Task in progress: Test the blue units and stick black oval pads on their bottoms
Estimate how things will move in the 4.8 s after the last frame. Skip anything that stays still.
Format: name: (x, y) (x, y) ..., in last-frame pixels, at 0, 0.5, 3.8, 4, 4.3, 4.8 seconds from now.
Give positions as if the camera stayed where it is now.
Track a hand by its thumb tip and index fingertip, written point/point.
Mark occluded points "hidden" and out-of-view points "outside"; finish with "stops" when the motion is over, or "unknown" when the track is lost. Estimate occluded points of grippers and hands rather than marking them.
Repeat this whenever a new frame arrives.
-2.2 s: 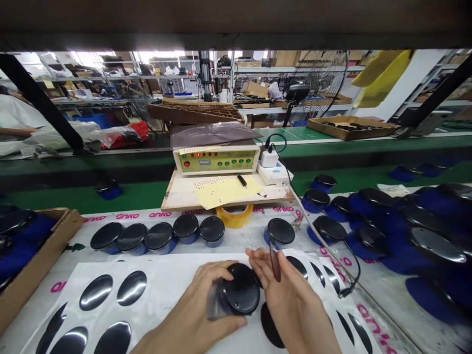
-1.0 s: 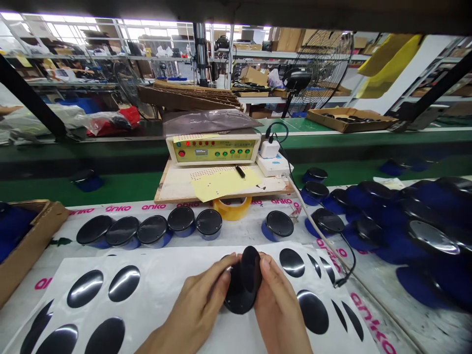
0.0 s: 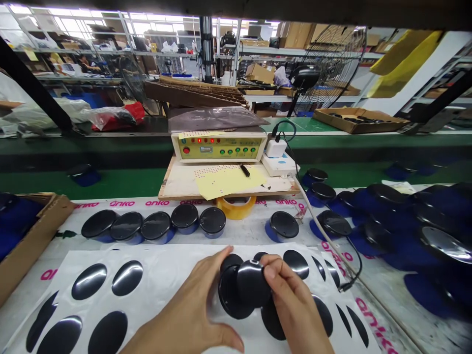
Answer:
blue round unit with black base: (235, 291) (234, 293) outside outside outside outside
black oval pad: (253, 283) (238, 292) hidden hidden hidden hidden
left hand: (239, 332)/(228, 252) (244, 329)/(240, 265) unknown
right hand: (268, 264)/(263, 271) (253, 274)/(257, 291) outside (470, 209)/outside (428, 291)/(376, 263) (388, 307)/(349, 284)

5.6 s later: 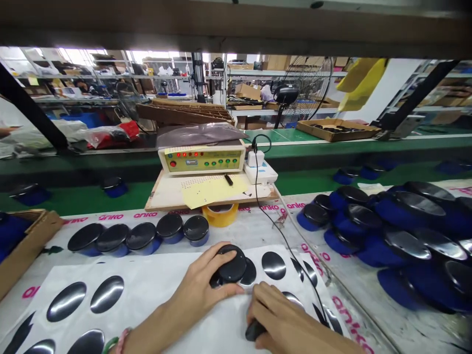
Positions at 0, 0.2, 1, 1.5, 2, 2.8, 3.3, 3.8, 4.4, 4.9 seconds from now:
blue round unit with black base: (230, 265) (235, 268) (231, 273) (232, 278) (231, 278) (233, 277) (193, 237) (110, 192) (87, 195) (87, 195)
black oval pad: (255, 329) (266, 310) (254, 277) (237, 280) (235, 279) (237, 280) (195, 236) (138, 213) (85, 191) (85, 191)
left hand: (239, 291)/(236, 258) (229, 291)/(241, 257) (215, 294)/(235, 264) (240, 314)/(236, 257) (238, 310)/(236, 256) (237, 309)/(235, 257) (195, 251)/(183, 216) (128, 178)/(120, 175) (195, 242)/(189, 219) (196, 243)/(189, 220)
right hand: (275, 343)/(251, 330) (274, 323)/(252, 300) (269, 263)/(271, 276) (253, 265)/(256, 280) (251, 266)/(256, 283) (251, 268)/(256, 285) (266, 264)/(270, 260) (221, 288)/(203, 288) (221, 284)/(205, 286) (217, 293)/(213, 287)

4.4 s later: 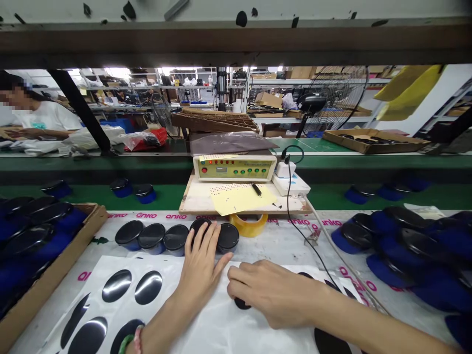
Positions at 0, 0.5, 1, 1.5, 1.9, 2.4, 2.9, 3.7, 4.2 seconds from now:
blue round unit with black base: (226, 238) (226, 238) (226, 238) (226, 238) (226, 238) (252, 276) (250, 276) (247, 269) (248, 267)
black oval pad: (241, 298) (242, 298) (238, 291) (240, 291) (292, 244) (280, 243) (251, 265) stops
left hand: (226, 250)/(221, 226) (227, 251)/(220, 226) (225, 251)/(221, 226) (225, 250)/(221, 227) (228, 250)/(219, 223) (255, 298)/(250, 258) (255, 301)/(248, 257) (258, 299)/(248, 257) (260, 300)/(250, 258)
right hand: (255, 298)/(240, 298) (250, 308)/(245, 300) (251, 297)/(249, 303) (252, 304)/(250, 303) (305, 245)/(299, 240) (293, 247)/(294, 249) (268, 260)/(272, 276) (264, 263)/(270, 278) (265, 265)/(276, 280)

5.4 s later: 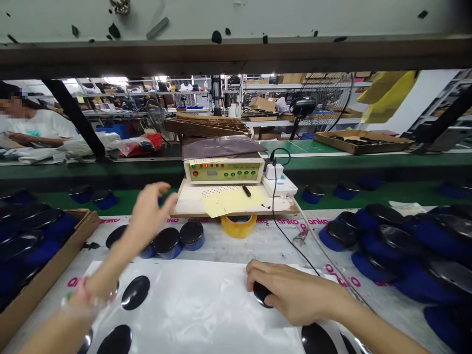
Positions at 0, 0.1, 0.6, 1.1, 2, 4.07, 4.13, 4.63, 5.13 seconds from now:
blue round unit with black base: (192, 235) (192, 235) (192, 235) (192, 236) (242, 304) (139, 198) stops
blue round unit with black base: (167, 243) (167, 243) (167, 243) (167, 243) (167, 243) (217, 284) (242, 304) (249, 310) (251, 307)
black oval pad: (262, 293) (262, 294) (263, 294) (276, 285) (243, 301) (137, 195) stops
black oval pad: (319, 340) (319, 340) (319, 340) (319, 340) hidden (289, 323) (289, 322) (299, 331) (305, 305)
left hand: (179, 202)/(170, 193) (200, 228)/(189, 213) (201, 241)/(198, 222) (199, 241)/(196, 223) (246, 332)/(241, 263) (216, 285)/(215, 247) (240, 318)/(245, 271) (249, 330)/(259, 277) (252, 334)/(250, 269)
right hand: (276, 299)/(253, 295) (276, 299)/(253, 298) (281, 304)/(257, 304) (293, 286)/(292, 301) (256, 281)/(266, 303) (298, 339)/(270, 325) (299, 340)/(270, 322) (302, 331)/(297, 343) (330, 311)/(338, 315)

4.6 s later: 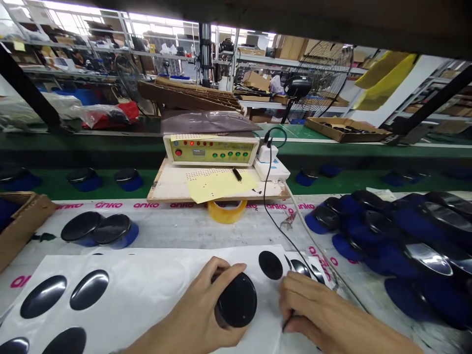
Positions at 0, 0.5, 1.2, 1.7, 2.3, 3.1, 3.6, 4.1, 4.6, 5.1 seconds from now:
blue round unit with black base: (236, 300) (241, 298) (241, 301) (241, 302) (242, 303) (141, 177) (105, 179) stops
blue round unit with black base: (115, 231) (115, 231) (115, 231) (115, 231) (115, 231) (115, 231) (201, 271) (231, 302) (237, 304) (236, 304)
black oval pad: (288, 321) (303, 299) (244, 299) (244, 301) (245, 302) (142, 173) (103, 175) stops
black oval pad: (270, 265) (270, 265) (270, 265) (270, 265) (270, 265) (264, 264) (261, 260) (292, 232) (260, 301) (266, 304)
left hand: (235, 318)/(247, 267) (238, 321)/(238, 258) (237, 318)/(237, 259) (237, 316)/(237, 258) (232, 315)/(239, 257) (136, 167)/(130, 164) (187, 284)/(199, 240) (230, 319)/(242, 271) (236, 336)/(241, 277) (237, 338)/(240, 277)
right hand: (288, 317)/(284, 329) (323, 302)/(328, 304) (252, 276)/(258, 261) (251, 278)/(255, 265) (247, 281)/(246, 267) (275, 269)/(260, 261) (278, 269)/(261, 268) (313, 233)/(302, 231) (270, 287)/(272, 294) (274, 276)/(277, 272)

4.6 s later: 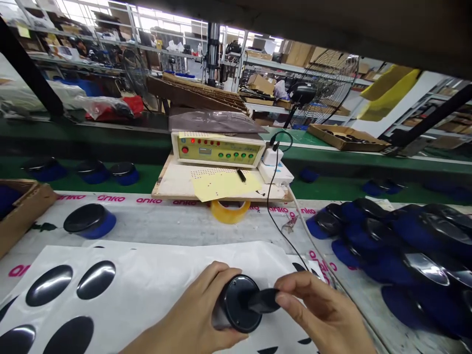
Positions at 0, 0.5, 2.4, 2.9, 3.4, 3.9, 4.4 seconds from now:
blue round unit with black base: (238, 303) (237, 304) (232, 301) (143, 167) (126, 169) stops
blue round unit with black base: (89, 221) (89, 221) (89, 221) (89, 221) (55, 272) (76, 265) (88, 292)
black oval pad: (265, 301) (268, 304) (236, 302) (142, 163) (124, 164) stops
black oval pad: (69, 336) (69, 336) (69, 336) (69, 336) (69, 336) (72, 347) (76, 342)
left hand: (237, 335)/(244, 277) (239, 337)/(244, 276) (222, 309)/(229, 262) (142, 170)/(137, 165) (85, 263)/(62, 244) (92, 270)/(82, 239) (103, 300)/(88, 256)
right hand: (276, 288)/(276, 295) (280, 277)/(282, 273) (259, 275)/(255, 281) unknown

